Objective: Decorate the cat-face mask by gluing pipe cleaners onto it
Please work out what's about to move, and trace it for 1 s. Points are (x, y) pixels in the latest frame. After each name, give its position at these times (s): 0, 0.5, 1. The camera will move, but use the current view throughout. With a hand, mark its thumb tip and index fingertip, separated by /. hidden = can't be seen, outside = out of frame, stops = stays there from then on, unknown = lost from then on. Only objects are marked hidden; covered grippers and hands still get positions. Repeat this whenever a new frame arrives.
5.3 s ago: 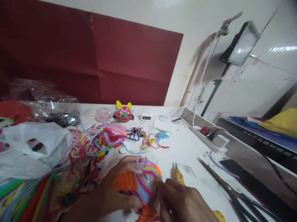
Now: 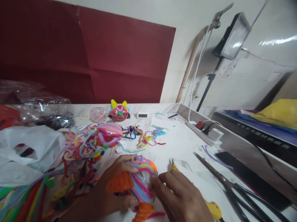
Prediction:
right hand: (155, 188)/(151, 185) (156, 188)/(153, 176) (154, 188)/(144, 173)

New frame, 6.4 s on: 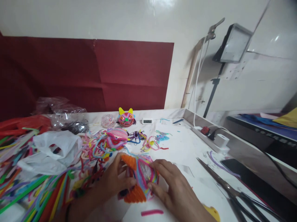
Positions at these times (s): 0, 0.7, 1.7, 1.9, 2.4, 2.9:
pipe-cleaner cat mask with orange ears: (141, 176) (145, 172) stops
left hand: (134, 182)/(132, 160) (141, 182)/(136, 166) (136, 183)/(139, 178) (135, 183)/(138, 178) (135, 184)/(141, 178) (136, 187)/(143, 181)

